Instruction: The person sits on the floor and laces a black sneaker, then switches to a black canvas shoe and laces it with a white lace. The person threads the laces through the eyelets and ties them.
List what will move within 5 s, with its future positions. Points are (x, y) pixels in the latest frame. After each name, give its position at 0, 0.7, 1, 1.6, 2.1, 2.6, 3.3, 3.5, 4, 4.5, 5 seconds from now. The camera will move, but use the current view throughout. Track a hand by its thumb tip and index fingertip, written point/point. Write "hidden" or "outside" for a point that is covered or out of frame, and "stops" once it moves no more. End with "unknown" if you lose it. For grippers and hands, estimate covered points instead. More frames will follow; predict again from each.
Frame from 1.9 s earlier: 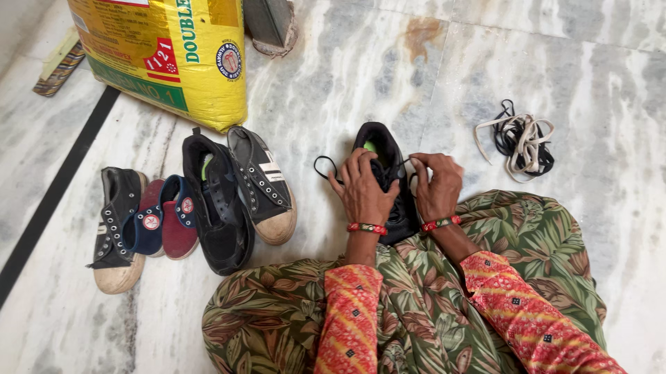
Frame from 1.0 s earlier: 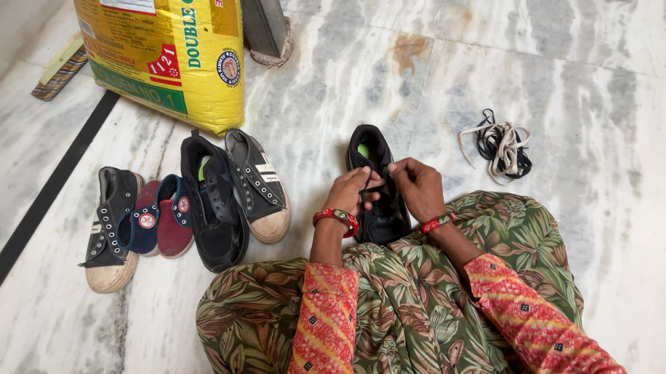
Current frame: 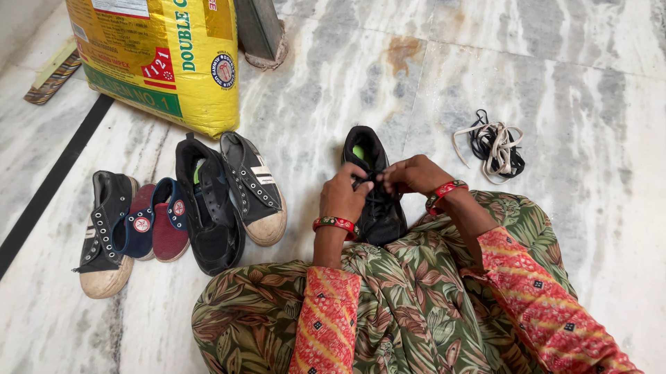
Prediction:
black shoelace: (377, 182) (369, 170) (368, 172) (376, 174) (374, 174) (375, 173) (371, 169) (372, 169) (373, 172) stops
left hand: (370, 182)/(361, 176) (358, 154)/(356, 156) (364, 156)/(359, 156) (371, 175)/(363, 162) (369, 177)/(362, 165) (331, 163)/(325, 158) (338, 166)/(341, 176) (329, 169)/(334, 179) (361, 178)/(353, 170) (365, 173)/(358, 173) (357, 175)/(353, 183)
right hand: (389, 179)/(384, 181) (375, 169)/(372, 159) (374, 179)/(373, 169) (384, 164)/(379, 170) (381, 164)/(376, 169) (382, 163)/(378, 169) (405, 162)/(402, 160) (410, 161)/(411, 158) (394, 173)/(399, 174) (394, 166)/(398, 168) (401, 162)/(406, 166)

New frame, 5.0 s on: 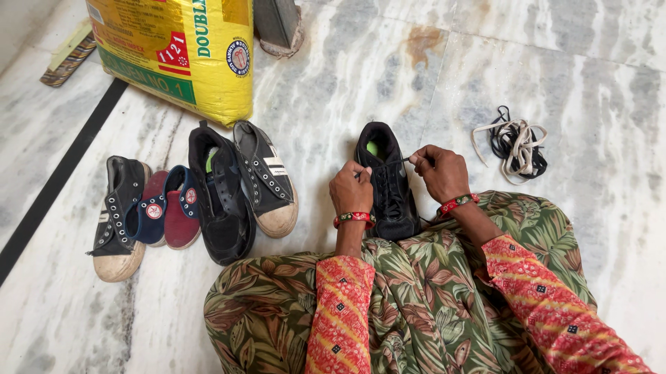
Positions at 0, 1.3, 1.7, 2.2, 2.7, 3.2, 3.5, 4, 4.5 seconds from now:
black sneaker with green insole: (387, 182) (384, 179) (385, 185) (383, 188) (381, 196) stops
black shoelace: (388, 165) (381, 168) (374, 168) (372, 174) (369, 176) (372, 173) (374, 176) (379, 178) (378, 178)
left hand: (367, 168)/(362, 176) (371, 172)/(372, 171) (366, 174)/(366, 174) (366, 166)/(365, 164) (363, 163)/(365, 163) (371, 176)/(369, 160) stops
right hand: (413, 157)/(418, 161) (382, 159)/(379, 153) (381, 168)/(373, 161) (376, 176)/(379, 164) (377, 178)/(373, 172) (377, 187)/(381, 176) (380, 190)/(389, 183) stops

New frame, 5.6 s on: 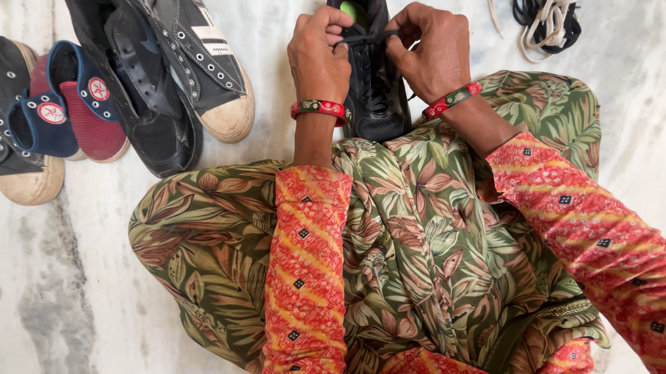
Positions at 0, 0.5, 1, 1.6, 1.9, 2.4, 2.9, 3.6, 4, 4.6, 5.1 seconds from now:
black sneaker with green insole: (369, 64) (368, 65) (370, 64) (372, 57) (373, 49) (374, 45) (376, 46) (384, 37) (382, 37) (385, 36) (390, 46)
black shoelace: (368, 38) (367, 40) (369, 39) (372, 37) (373, 34) (373, 31) (375, 18) (385, 5) (383, 12) outside outside
left hand: (340, 43)/(344, 20) (332, 41)/(335, 29) (332, 31)/(332, 25) (327, 47)/(329, 39) (350, 54)/(335, 48) (352, 59)/(342, 81) (358, 60)/(351, 58) (352, 1)/outside (369, 19)/(358, 12) outside outside
right hand: (396, 37)/(396, 32) (403, 43)/(398, 31) (407, 44)/(409, 37) (403, 45)/(408, 38) (398, 48)/(408, 36) (395, 43)/(412, 39) (398, 41)/(413, 35) (422, 2)/(416, 7) (406, 10)/(403, 31) (416, 7)/(408, 31) (416, 12)/(404, 28)

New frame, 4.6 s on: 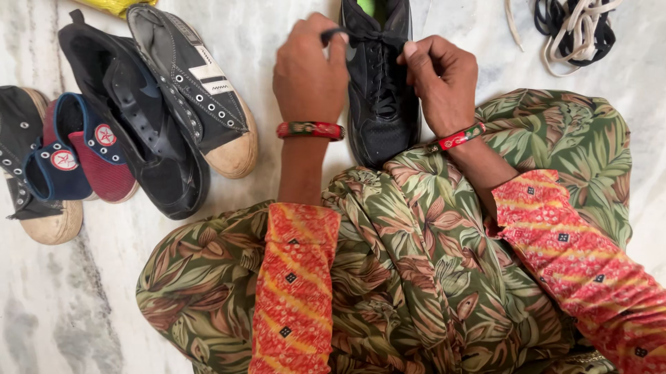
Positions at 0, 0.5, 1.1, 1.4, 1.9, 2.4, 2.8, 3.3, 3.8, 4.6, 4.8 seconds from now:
black shoelace: (378, 38) (391, 38) (372, 62) (373, 62) (378, 67) (382, 66) (376, 59) (390, 55) (389, 55) stops
left hand: (338, 35)/(332, 36) (375, 35)/(369, 32) (343, 61)/(340, 54) (332, 49)/(327, 49) (355, 110)/(360, 121) (381, 109)/(373, 114) (354, 7)/(359, 10) (383, 37)/(376, 33) (387, 36)/(381, 29) (379, 39)/(374, 23) (376, 53)/(376, 24)
right hand: (411, 45)/(406, 67) (411, 50)/(401, 63) (404, 33)/(394, 53) (393, 27)/(385, 40) (395, 42)/(389, 37) (394, 47)/(387, 39) (393, 53)/(386, 46) (399, 52)/(392, 40) (390, 51)/(379, 38) (389, 63)/(388, 45) (391, 66)/(395, 55)

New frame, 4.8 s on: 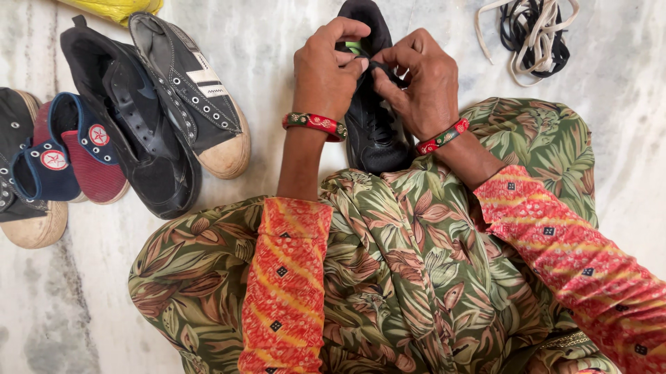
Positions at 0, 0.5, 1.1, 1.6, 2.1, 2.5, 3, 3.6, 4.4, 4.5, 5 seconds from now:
black sneaker with green insole: (373, 89) (372, 90) (370, 89) (371, 89) (367, 90) (370, 89) (365, 87) (365, 89) (362, 82) (364, 71) (377, 66)
black shoelace: (371, 64) (371, 68) (368, 77) (371, 79) (369, 79) (371, 78) (373, 81) (374, 82) (370, 62) (369, 47) (362, 44)
left hand: (363, 61)/(363, 32) (358, 60)/(367, 35) (340, 47)/(357, 26) (360, 49)/(344, 36) (353, 47)/(340, 47) (351, 49)/(340, 49) (366, 79)/(367, 69) (369, 71)/(361, 58) (353, 64)/(320, 81) (355, 56)/(326, 74) (335, 44)/(271, 54)
right hand: (379, 73)/(382, 63) (379, 78)/(382, 69) (383, 107)/(387, 93) (381, 102)/(387, 101) (378, 110)/(386, 115) (381, 104)/(386, 97) (376, 102)/(384, 99) (381, 98)/(391, 95) (379, 80)/(388, 53) (382, 65)/(381, 44) (362, 99)/(380, 28)

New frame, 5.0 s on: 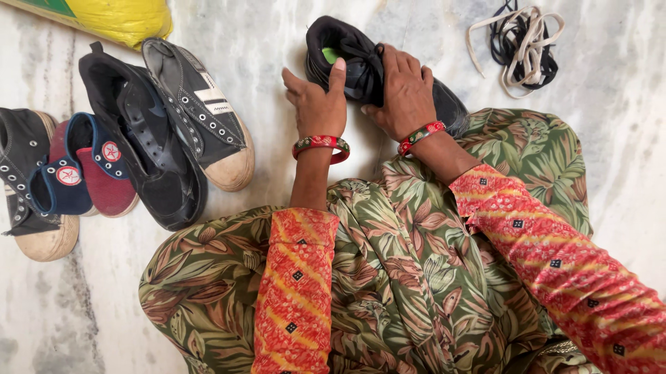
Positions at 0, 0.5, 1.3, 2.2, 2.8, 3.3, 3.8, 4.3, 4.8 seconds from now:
black sneaker with green insole: (382, 80) (384, 73) (389, 31) (391, 3) (404, 4) stops
black shoelace: (367, 59) (369, 63) (384, 10) outside outside stops
black canvas shoe with white stripes: (200, 113) (200, 113) (200, 113) (200, 113) (200, 113) (197, 112) (244, 83) (347, 74) (348, 75)
left hand: (342, 60)/(281, 69) (342, 58)/(298, 56) (342, 59)/(312, 47) (347, 64)/(325, 52) (296, 60)/(262, 51) (244, 99)/(193, 103) (287, 105)/(252, 89) (345, 90)/(342, 73) (332, 84)/(336, 72)
right hand: (367, 111)/(384, 45) (374, 106)/(378, 42) (386, 68)/(416, 11) (387, 30)/outside (363, 80)/(380, 38) (356, 108)/(366, 73) (359, 105)/(370, 73) (398, 74)/(406, 42) (494, 50)/(497, 30)

